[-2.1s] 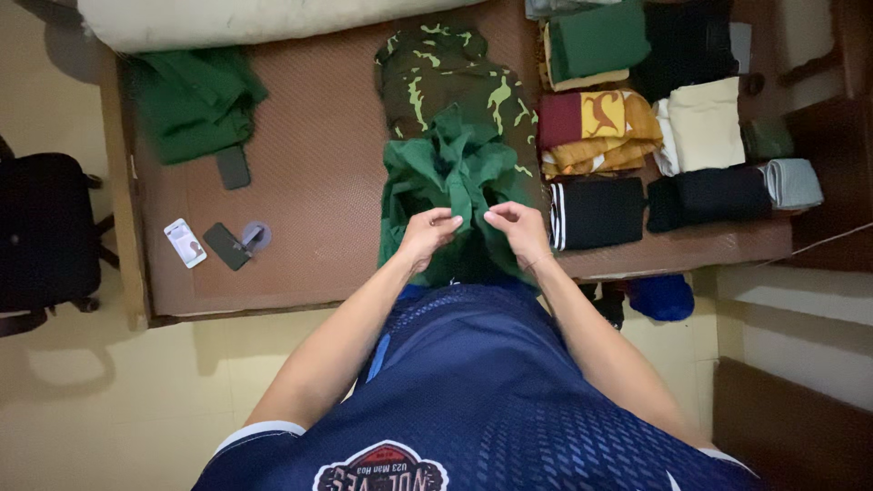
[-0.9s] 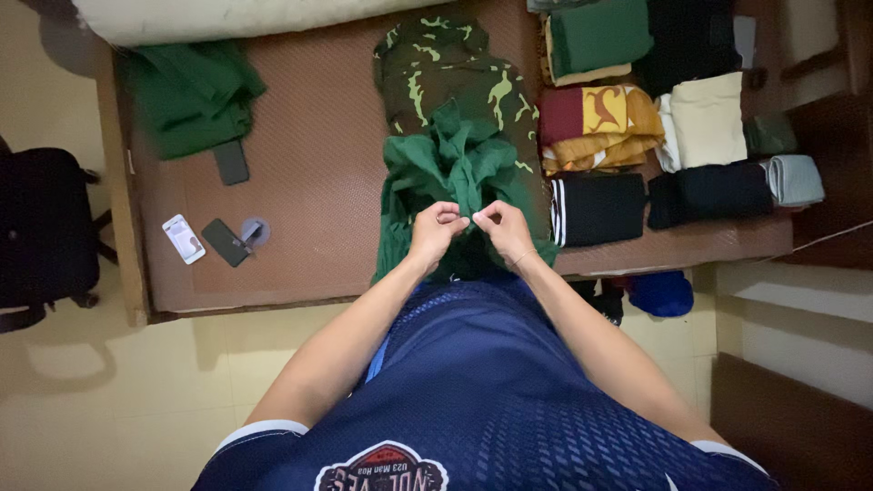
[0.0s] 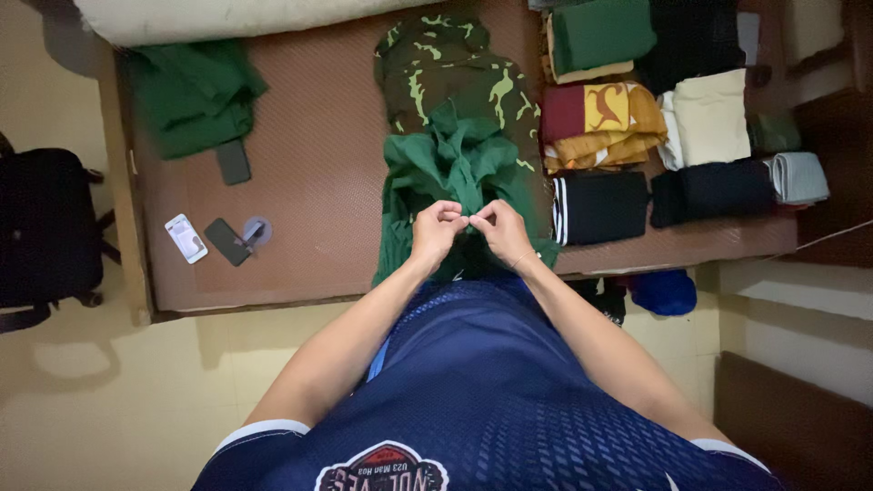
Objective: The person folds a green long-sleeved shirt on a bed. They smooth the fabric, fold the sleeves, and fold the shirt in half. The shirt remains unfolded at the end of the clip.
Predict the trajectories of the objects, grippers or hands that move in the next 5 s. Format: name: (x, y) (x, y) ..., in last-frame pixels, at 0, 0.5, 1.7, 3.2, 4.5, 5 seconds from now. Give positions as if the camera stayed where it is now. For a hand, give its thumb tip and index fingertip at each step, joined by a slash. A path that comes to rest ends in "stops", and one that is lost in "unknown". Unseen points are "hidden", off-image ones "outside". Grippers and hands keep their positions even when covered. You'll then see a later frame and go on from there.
left hand: (466, 220)/(461, 208) (465, 222)/(462, 210) (466, 220)/(461, 210) (468, 220)/(461, 221) (460, 193)/(461, 197) (475, 226)/(460, 211)
right hand: (472, 220)/(481, 219) (469, 223)/(476, 225) (472, 222)/(480, 223) (475, 218)/(476, 211) (476, 228)/(482, 212) (492, 204)/(490, 209)

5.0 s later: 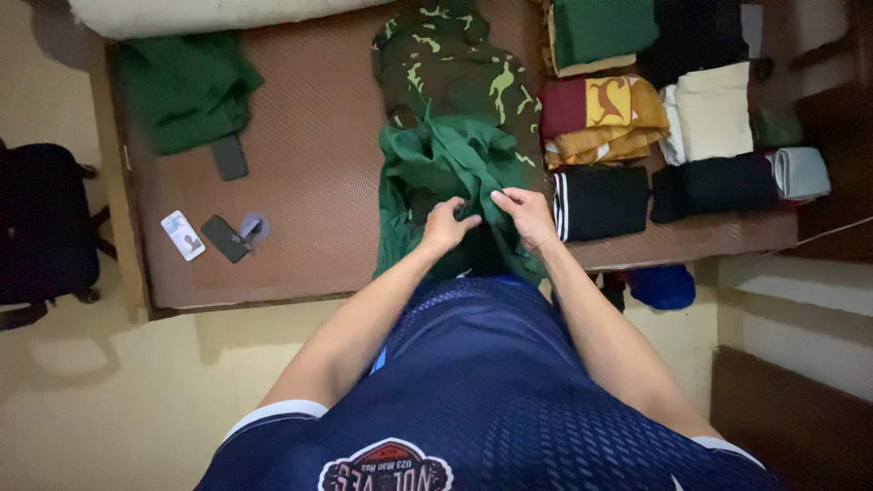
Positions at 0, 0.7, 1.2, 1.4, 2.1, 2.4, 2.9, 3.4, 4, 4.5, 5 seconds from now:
left hand: (478, 218)/(463, 203) (461, 214)/(451, 219) (463, 215)/(449, 216) (463, 212)/(448, 216) (464, 211)/(449, 226) (463, 212)/(452, 214) (467, 214)/(457, 217) (471, 218)/(456, 208) (467, 213)/(461, 217) (468, 216)/(457, 221) (468, 215)/(460, 212)
right hand: (494, 195)/(493, 200) (481, 215)/(483, 210) (480, 207)/(481, 204) (489, 204)/(490, 198) (475, 216)/(479, 211) (476, 214)/(481, 209) (472, 216)/(478, 214) (475, 217)/(480, 215) (484, 219)/(484, 214) stops

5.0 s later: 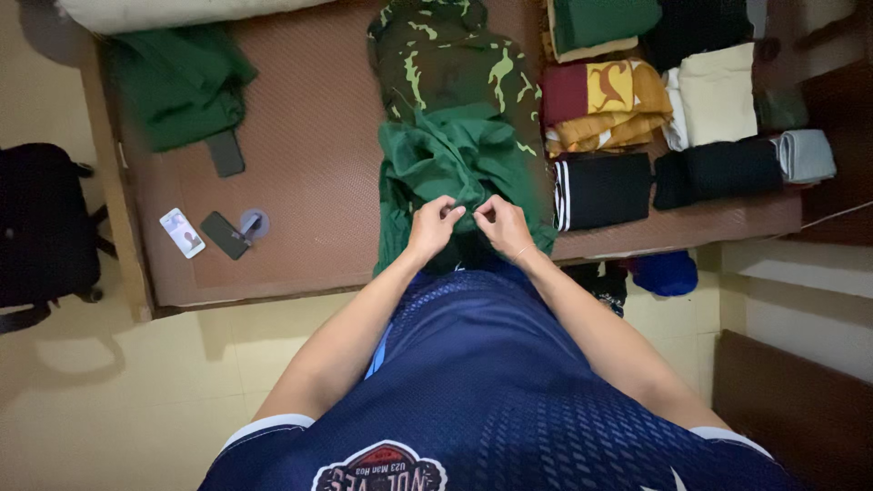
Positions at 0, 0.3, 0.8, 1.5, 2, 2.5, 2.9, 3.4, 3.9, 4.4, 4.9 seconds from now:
green long-sleeved shirt: (460, 181) (459, 183) (457, 184) (470, 188) (471, 180) (480, 158) (482, 150) (477, 156) (473, 167) (469, 176) (466, 175)
left hand: (462, 210)/(454, 206) (464, 211)/(456, 206) (465, 211)/(455, 212) (452, 152)/(440, 151) (488, 195)/(455, 201) (492, 198)/(484, 189) (488, 197)/(481, 192) (480, 196)/(478, 190) (473, 203)/(470, 197) (469, 206)/(472, 207) (467, 209)/(468, 210)
right hand: (475, 215)/(482, 212) (473, 214)/(484, 214) (473, 214)/(489, 195) (503, 175)/(502, 171) (515, 168)/(510, 171) (542, 138)/(548, 131) (511, 182)/(511, 176) (501, 199)/(504, 196) (496, 202)/(495, 202) (482, 210)/(486, 211) (473, 213)/(479, 217)

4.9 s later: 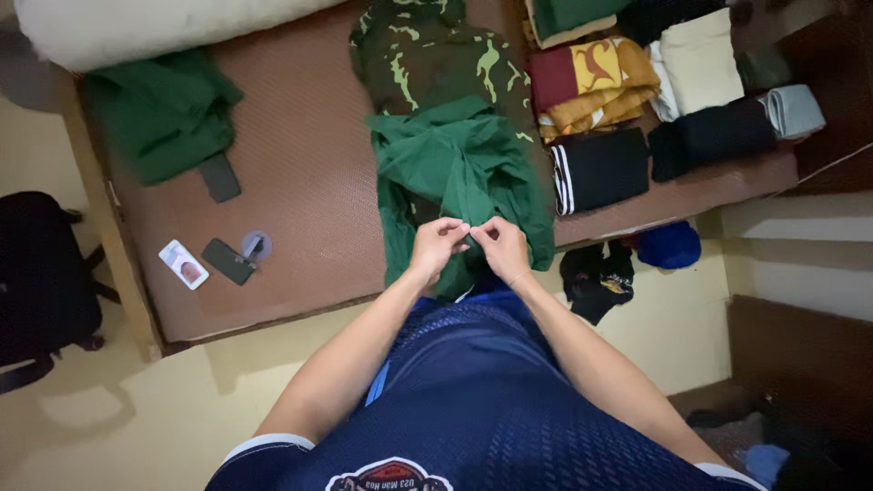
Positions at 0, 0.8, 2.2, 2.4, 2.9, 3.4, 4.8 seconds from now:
left hand: (466, 226)/(467, 226) (467, 231)/(464, 228) (473, 230)/(470, 233) (470, 222)/(469, 221) (474, 236)/(467, 226) (463, 203)/(464, 202) (472, 227)/(478, 204)
right hand: (473, 230)/(480, 233) (476, 234)/(477, 233) (480, 234)/(487, 230) (479, 231)/(489, 225) (485, 225)/(490, 218) (505, 231)/(517, 217) (499, 225)/(506, 219)

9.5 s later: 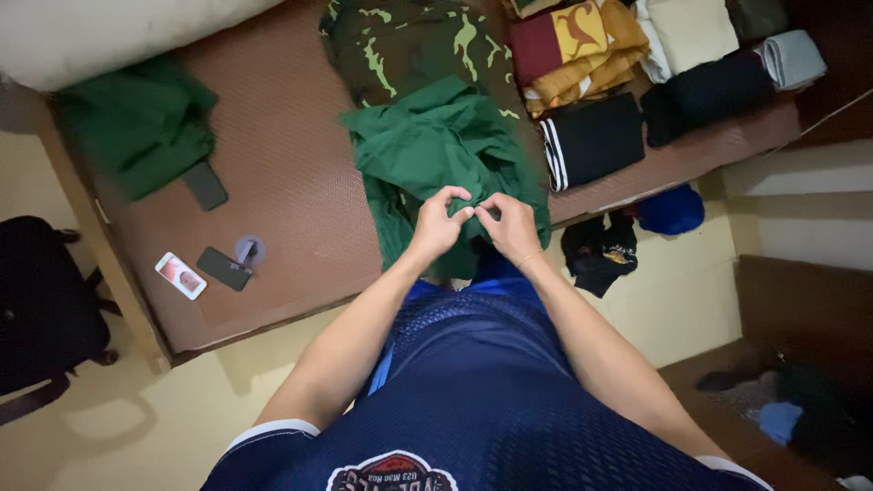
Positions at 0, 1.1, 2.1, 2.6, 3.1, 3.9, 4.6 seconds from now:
left hand: (472, 211)/(465, 197) (476, 206)/(467, 195) (443, 180)/(456, 178) (428, 164)/(447, 157) (423, 171)/(446, 175) (434, 228)/(418, 188) (370, 151)/(347, 152)
right hand: (477, 210)/(484, 208) (483, 217)/(488, 206) (527, 197)/(521, 199) (528, 200)/(522, 179) (515, 214)/(510, 205) (498, 249)/(500, 236) (470, 141)/(477, 134)

